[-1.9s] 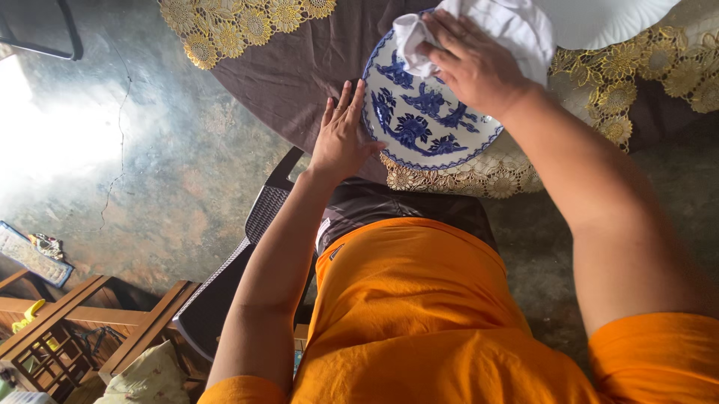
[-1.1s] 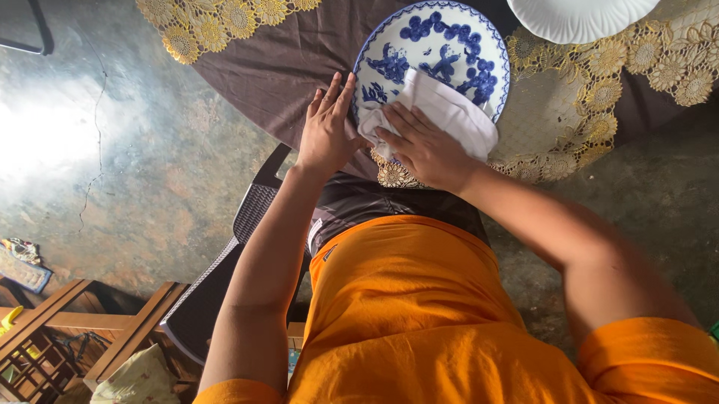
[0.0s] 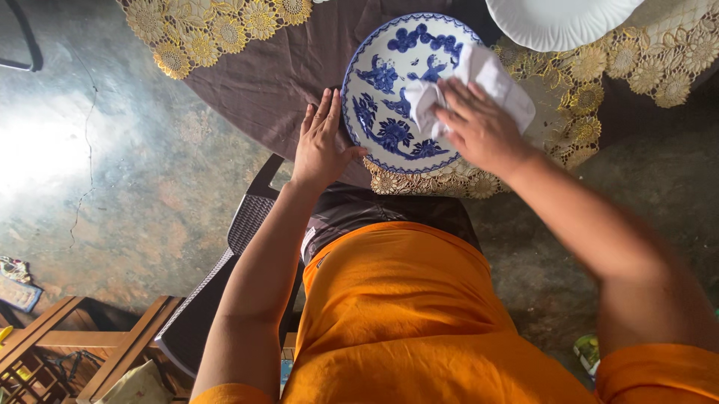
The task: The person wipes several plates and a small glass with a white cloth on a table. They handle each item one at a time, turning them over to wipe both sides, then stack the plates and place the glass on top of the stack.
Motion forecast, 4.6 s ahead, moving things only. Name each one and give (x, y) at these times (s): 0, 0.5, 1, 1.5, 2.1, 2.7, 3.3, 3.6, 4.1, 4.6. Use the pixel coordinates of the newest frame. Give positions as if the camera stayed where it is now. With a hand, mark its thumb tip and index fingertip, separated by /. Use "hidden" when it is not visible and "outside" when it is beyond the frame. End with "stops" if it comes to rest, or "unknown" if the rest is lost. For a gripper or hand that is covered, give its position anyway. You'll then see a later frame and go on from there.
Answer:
blue and white patterned plate: (419, 93) (419, 90) (418, 92) (414, 96) (412, 108) (424, 118) (389, 107) (359, 101) (387, 89) (382, 96)
white cloth: (474, 92) (421, 120) (397, 65) (468, 78) (476, 137) (485, 131) (458, 111) (378, 111) (371, 82) (412, 18)
left hand: (368, 155)/(333, 91) (354, 154)/(336, 91) (367, 154)/(335, 94) (362, 157)/(326, 97) (417, 190)/(426, 140) (405, 183)/(430, 162) (373, 141)/(373, 134) (345, 132)/(346, 128) (354, 147)/(354, 123) (362, 146)/(356, 126)
right hand: (443, 132)/(434, 106) (389, 164)/(367, 143) (370, 111)/(347, 89) (440, 102)/(437, 75) (496, 127)/(489, 126) (481, 126)/(490, 109) (517, 120)/(487, 93) (426, 107)/(407, 96) (332, 139)/(316, 113) (448, 13)/outside

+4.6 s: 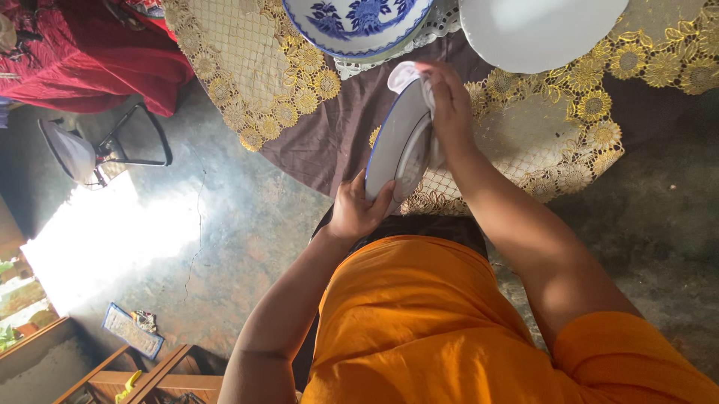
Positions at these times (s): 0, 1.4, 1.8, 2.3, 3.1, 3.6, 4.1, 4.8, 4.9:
blue and white patterned plate: (401, 144) (374, 163) (370, 162) (375, 188) (393, 185) (386, 162) (382, 167) (385, 173) (381, 173)
white cloth: (413, 83) (386, 130) (372, 189) (388, 227) (442, 173) (427, 139) (374, 134) (424, 136) (427, 144)
left hand: (392, 185)/(385, 171) (366, 177)/(359, 149) (313, 182)/(347, 166) (321, 177)/(359, 176) (338, 182)/(364, 179) (363, 181)/(368, 183) (364, 184)/(366, 184) stops
right hand: (440, 73)/(422, 64) (363, 153)/(362, 121) (332, 208)/(327, 179) (365, 257)/(357, 232) (443, 182)/(446, 164) (433, 147)/(431, 134) (375, 162)/(370, 146) (426, 147)/(426, 131) (425, 153)/(426, 136)

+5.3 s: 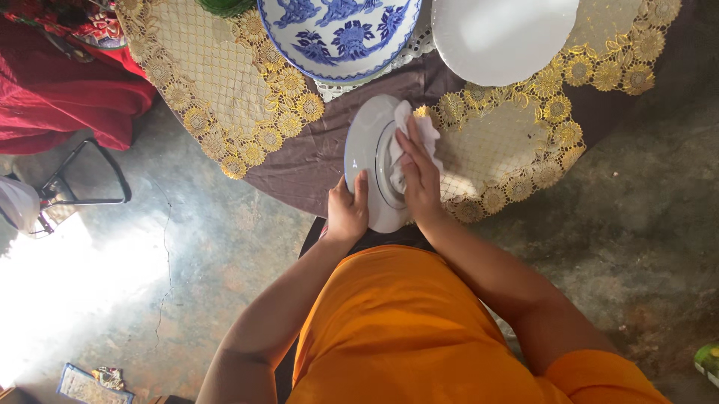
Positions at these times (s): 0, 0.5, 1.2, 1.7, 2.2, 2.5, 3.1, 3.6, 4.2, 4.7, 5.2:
blue and white patterned plate: (380, 164) (384, 162) (381, 160) (382, 162) (390, 170) (390, 167) (382, 163) (382, 159) (382, 163) (381, 162) (403, 163)
white cloth: (413, 140) (426, 157) (419, 174) (399, 130) (383, 125) (404, 121) (435, 170) (387, 192) (415, 206) (436, 156) (438, 165)
left hand: (363, 174)/(365, 180) (362, 165)/(370, 170) (355, 162)/(362, 168) (362, 173)/(364, 183) (378, 180)/(378, 186) (371, 182)/(374, 185) (339, 166)/(353, 164) (344, 166)/(359, 167) (341, 159)/(355, 156) (349, 156)/(359, 154) (411, 209)/(401, 208)
right hand: (405, 159)/(396, 134) (424, 176)/(417, 154) (413, 203)/(405, 193) (400, 163)/(397, 146) (397, 144)/(380, 125) (417, 124)/(411, 109) (453, 183)/(447, 167) (378, 239)/(374, 193) (417, 239)/(407, 211) (449, 183)/(448, 146) (470, 144)/(459, 127)

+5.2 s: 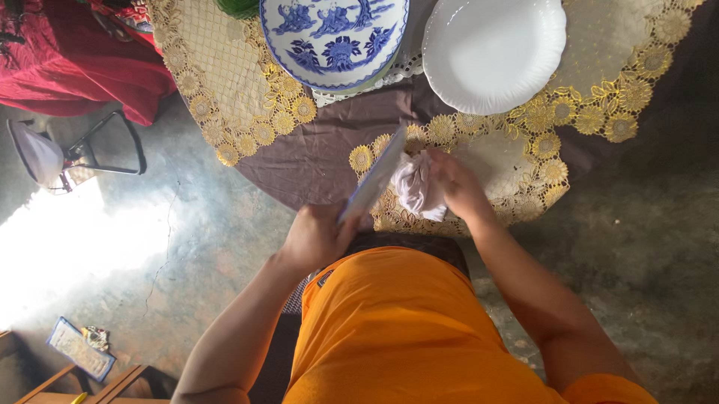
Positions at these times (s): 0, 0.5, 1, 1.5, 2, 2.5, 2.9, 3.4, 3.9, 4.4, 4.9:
blue and white patterned plate: (374, 176) (408, 191) (403, 82) (362, 16) outside outside outside (331, 14) stops
white cloth: (418, 186) (415, 178) (413, 170) stops
white scalloped plate: (493, 47) (493, 47) (493, 47) (493, 47) (493, 47) (493, 47) (493, 47) outside (506, 4) (507, 8) (502, 43)
left hand: (357, 217)/(350, 215) (356, 246)/(376, 225) (235, 129)/(238, 101) (220, 14)/(230, 23) outside outside outside (315, 93)/(324, 98) (440, 46)/(423, 55) (442, 57)/(428, 67) (431, 91)/(435, 86)
right hand: (433, 166)/(430, 150) (468, 175)/(452, 163) (425, 129)/(429, 82) (376, 6)/outside outside outside outside (497, 47)/(492, 67) (538, 69)/(563, 53) (532, 71)/(557, 49) (525, 112)/(551, 91)

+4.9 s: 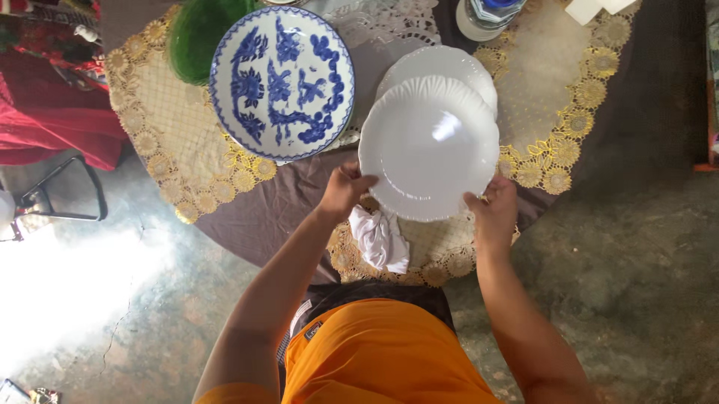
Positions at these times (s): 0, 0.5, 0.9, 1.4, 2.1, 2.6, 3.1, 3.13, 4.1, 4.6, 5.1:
white cloth: (380, 239) (380, 239) (372, 245) (402, 253) (353, 234) (369, 226) (368, 216) (365, 214) (327, 261) (406, 249) (342, 202)
white scalloped plate: (429, 148) (324, 239) (279, 250) (335, 245) (328, 241) (341, 235) (352, 235) (351, 234) (347, 232) stops
left hand: (376, 179)/(380, 172) (267, 284)/(273, 250) (226, 304)/(230, 269) (279, 286)/(285, 263) (261, 261)/(265, 256) (275, 247)/(282, 246) (267, 241)/(289, 244) (264, 241)/(289, 244) (284, 249)/(282, 251) (288, 251)/(278, 248) (283, 251)/(275, 249)
right hand: (463, 193)/(484, 174) (389, 250)/(396, 240) (353, 271)/(361, 253) (361, 294)/(381, 282) (335, 297)/(348, 279) (305, 264)/(315, 238) (325, 244)/(333, 220) (324, 245)/(332, 220) (297, 303)/(284, 274) (391, 281)/(360, 268) (314, 243)/(304, 218)

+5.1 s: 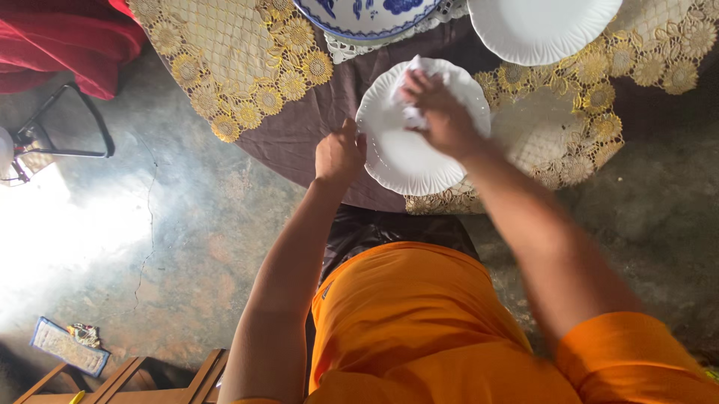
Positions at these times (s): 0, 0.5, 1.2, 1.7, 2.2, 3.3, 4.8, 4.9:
white cloth: (418, 94) (391, 174) (437, 102) (425, 72) (380, 151) (477, 85) (478, 116) (476, 99)
left hand: (362, 135)/(352, 134) (360, 129)/(356, 127) (358, 139)/(357, 99) (361, 141)/(360, 100) (360, 123)/(353, 110) (365, 150)/(353, 101) stops
right hand: (405, 122)/(401, 85) (373, 198)/(358, 164) (393, 116)/(405, 81) (406, 98)/(413, 67) (354, 165)/(357, 127) (448, 102)/(449, 68) (453, 142)/(445, 123) (448, 128)/(446, 101)

